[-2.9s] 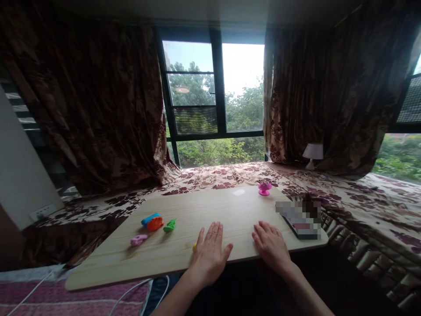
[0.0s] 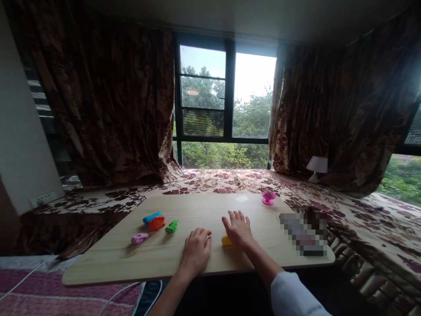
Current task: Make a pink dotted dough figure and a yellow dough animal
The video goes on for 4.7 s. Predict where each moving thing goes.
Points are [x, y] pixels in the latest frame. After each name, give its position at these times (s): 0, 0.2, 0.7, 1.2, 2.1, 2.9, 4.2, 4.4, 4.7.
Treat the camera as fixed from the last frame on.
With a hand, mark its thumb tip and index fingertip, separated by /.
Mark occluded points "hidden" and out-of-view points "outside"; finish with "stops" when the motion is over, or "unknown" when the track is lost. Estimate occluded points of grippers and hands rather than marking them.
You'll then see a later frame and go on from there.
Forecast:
long yellow dough roll: [229, 241] [229, 237] [225, 242] [224, 256] [226, 257] [223, 251] [230, 251] [233, 251] [221, 235]
right hand: [225, 219]/[229, 212] [226, 211]/[230, 205] [223, 224]/[229, 215] [225, 247]/[227, 232] [224, 256]/[225, 238] [221, 250]/[222, 234] [218, 256]/[219, 238] [218, 257]/[220, 238] [219, 222]/[222, 212]

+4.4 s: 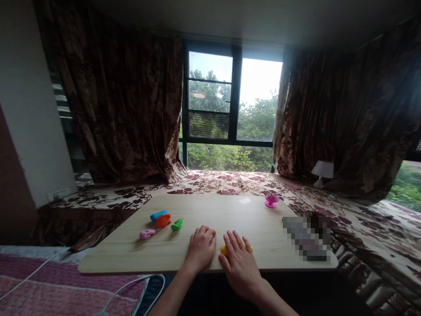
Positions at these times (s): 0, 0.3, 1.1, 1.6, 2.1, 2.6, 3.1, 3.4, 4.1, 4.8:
long yellow dough roll: [236, 249] [224, 234] [224, 233] [237, 251] [237, 252] [236, 253] [236, 254] [223, 235] [226, 240] [238, 247]
left hand: [214, 237]/[217, 236] [214, 237]/[217, 235] [214, 237]/[217, 235] [214, 238]/[217, 236] [214, 237]/[217, 235] [215, 237]/[217, 235] [217, 237]/[215, 234] [215, 237]/[217, 235] [217, 236]/[215, 232] [217, 232]/[216, 227]
right hand: [221, 255]/[223, 237] [223, 221]/[225, 213] [222, 218]/[227, 212] [221, 267]/[224, 241] [221, 234]/[225, 223] [223, 231]/[226, 221] [223, 278]/[223, 249] [224, 229]/[227, 220] [224, 242]/[227, 227] [227, 263]/[225, 241]

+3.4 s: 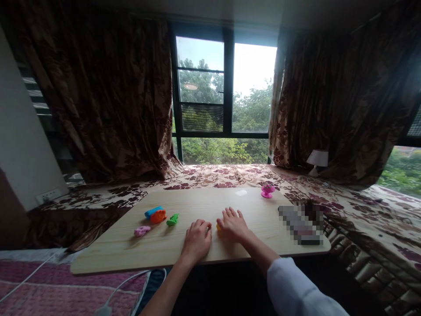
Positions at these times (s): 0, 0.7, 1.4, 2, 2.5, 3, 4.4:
long yellow dough roll: [219, 228] [222, 233] [234, 239] [234, 231] [233, 230] [232, 231] [219, 230]
left hand: [211, 231]/[213, 228] [213, 230]/[212, 225] [213, 226]/[212, 221] [225, 230]/[229, 225] [227, 230]/[230, 242] [229, 229]/[231, 241] [222, 236]/[222, 243]
right hand: [220, 222]/[223, 213] [220, 235]/[223, 221] [223, 255]/[220, 234] [244, 233]/[238, 225] [234, 239]/[230, 230] [233, 238]/[227, 232] [224, 236]/[226, 236]

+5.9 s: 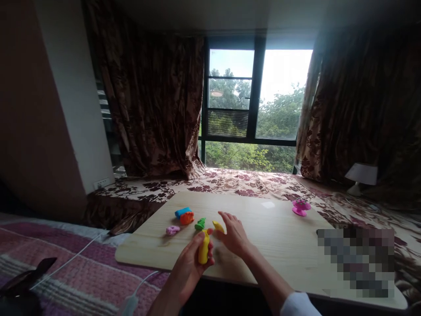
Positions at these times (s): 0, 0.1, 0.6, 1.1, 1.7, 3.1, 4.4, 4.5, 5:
long yellow dough roll: [204, 248] [204, 250] [242, 254] [249, 250] [258, 239] [257, 247] [267, 275] hidden hidden
left hand: [205, 236]/[210, 232] [204, 233]/[212, 237] [236, 229]/[251, 237] [249, 241]/[247, 233] [261, 242]/[263, 236] [239, 247]/[246, 237] [248, 243]/[252, 244] [243, 245]/[247, 246] [239, 246]/[245, 249]
right hand: [221, 232]/[218, 215] [232, 231]/[228, 214] [254, 248]/[244, 237] [263, 247]/[255, 241] [261, 238]/[256, 230] [259, 246]/[250, 242] [253, 230]/[248, 227] [250, 237]/[246, 231] [247, 249]/[252, 247]

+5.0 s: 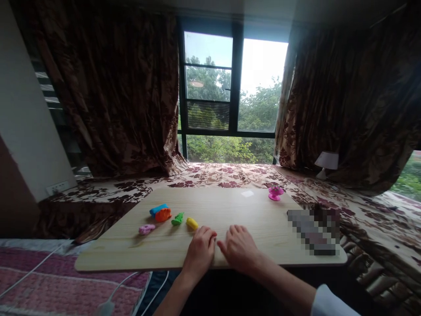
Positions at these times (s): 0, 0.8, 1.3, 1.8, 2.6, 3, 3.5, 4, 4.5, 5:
left hand: [214, 235]/[219, 237] [218, 236]/[223, 233] [218, 237]/[223, 234] [216, 236]/[222, 235] [216, 236]/[222, 235] [217, 236]/[222, 235] [216, 238]/[222, 235] [217, 236]/[222, 234] [217, 235]/[223, 234] [211, 233]/[216, 222]
right hand: [221, 237]/[228, 234] [227, 254]/[226, 239] [225, 249]/[228, 231] [226, 221]/[230, 212] [222, 255]/[223, 233] [224, 217]/[229, 208] [223, 261]/[222, 239] [223, 228]/[226, 216] [225, 217]/[228, 209] [224, 260]/[222, 238]

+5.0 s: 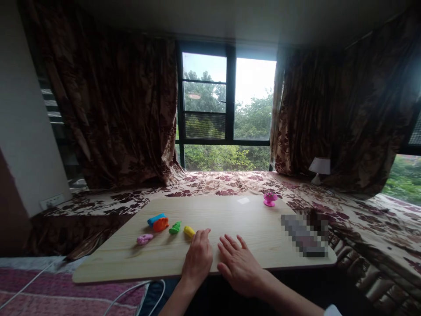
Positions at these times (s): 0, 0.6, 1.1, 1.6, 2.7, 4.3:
left hand: [207, 241]/[212, 230] [210, 238]/[213, 230] [212, 237]/[213, 231] [212, 237]/[213, 231] [212, 237]/[213, 230] [217, 233]/[218, 225]
right hand: [219, 266]/[217, 245] [218, 266]/[217, 243] [217, 226]/[221, 217] [218, 244]/[220, 228] [218, 226]/[222, 216] unknown

